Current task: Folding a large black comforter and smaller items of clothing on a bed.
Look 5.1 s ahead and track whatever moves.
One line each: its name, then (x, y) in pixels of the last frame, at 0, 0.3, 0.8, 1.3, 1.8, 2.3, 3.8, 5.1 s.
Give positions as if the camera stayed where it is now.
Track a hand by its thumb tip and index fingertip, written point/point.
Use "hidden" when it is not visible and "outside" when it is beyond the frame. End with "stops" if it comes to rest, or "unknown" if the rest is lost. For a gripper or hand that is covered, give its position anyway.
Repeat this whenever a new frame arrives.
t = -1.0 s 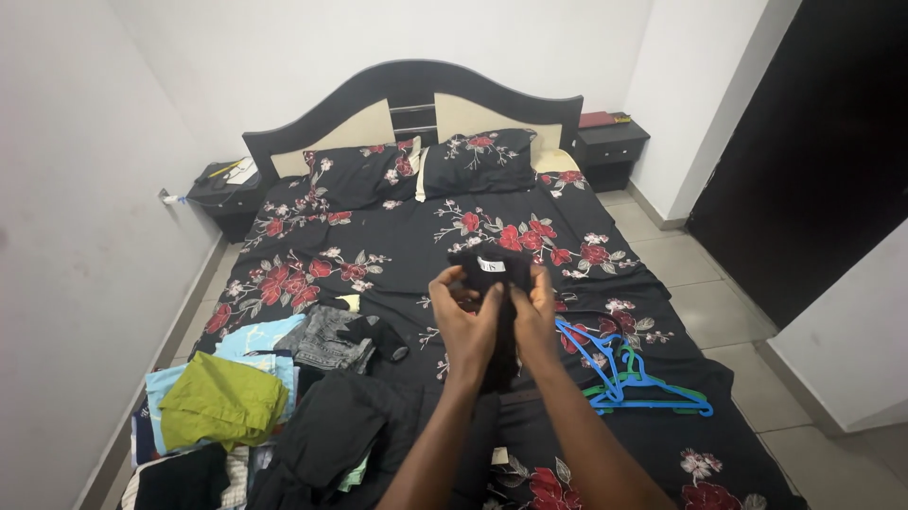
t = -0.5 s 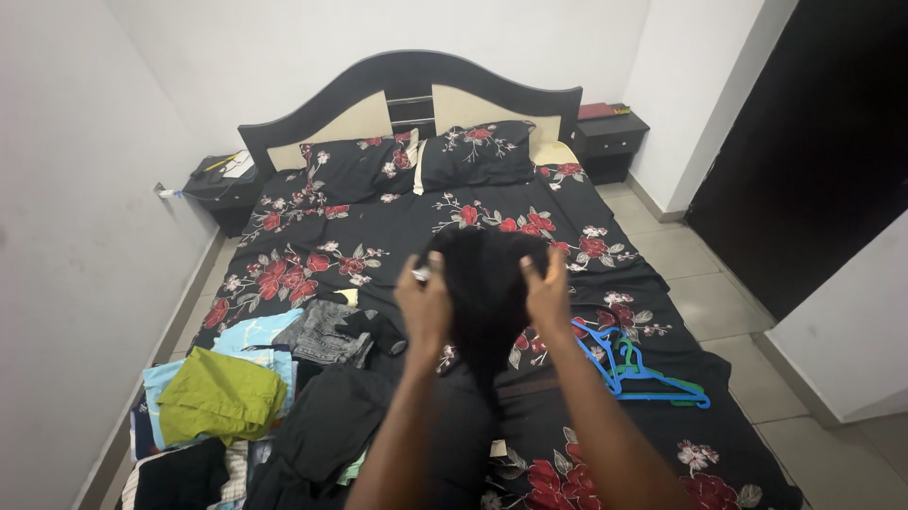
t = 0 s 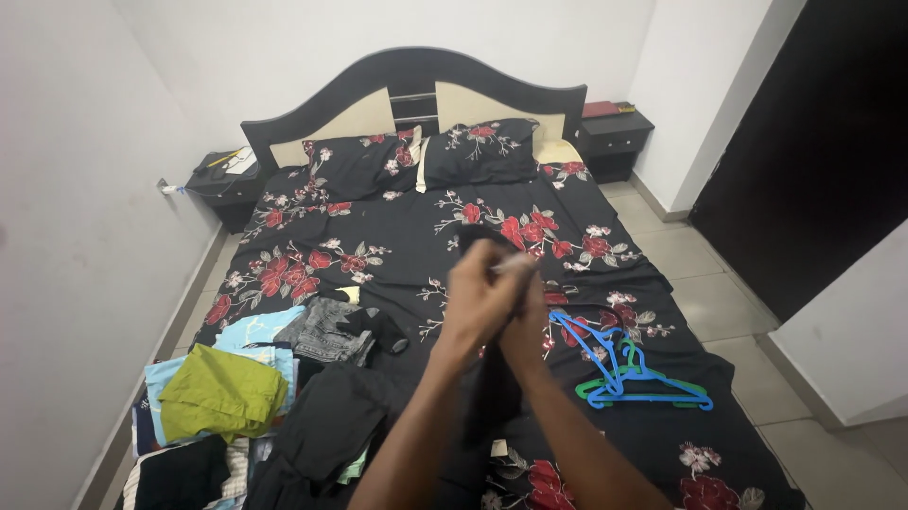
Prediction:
small black garment with white label: (494, 361) (486, 328) (474, 337) (490, 322) (467, 307) (471, 320) (484, 305) (482, 286)
left hand: (516, 257)/(509, 260) (482, 273)/(448, 260) (447, 271)/(420, 263) (463, 306)/(448, 275) (442, 273)/(440, 269) (451, 276)/(418, 254) (444, 283)/(428, 276) (436, 220)/(466, 208)
right hand: (501, 287)/(508, 269) (496, 284)/(482, 278) (477, 299)/(467, 285) (475, 291)/(485, 233) (489, 272)/(486, 267) (481, 284)/(475, 272) (490, 290)/(488, 283) (501, 276)/(505, 270)

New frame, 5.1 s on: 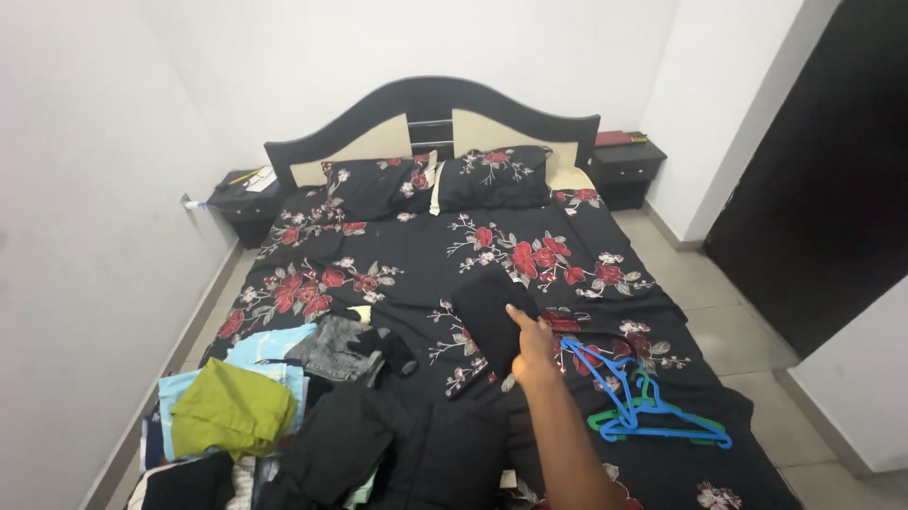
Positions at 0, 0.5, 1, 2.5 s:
small black garment with white label: (491, 315) (503, 310) (486, 304) (458, 393)
left hand: (452, 262)/(481, 250) (443, 278)/(456, 277) (484, 313)/(469, 325) (443, 393)/(441, 397)
right hand: (510, 307)/(514, 300) (520, 307)/(509, 299) (513, 315)/(499, 306) (484, 394)/(487, 395)

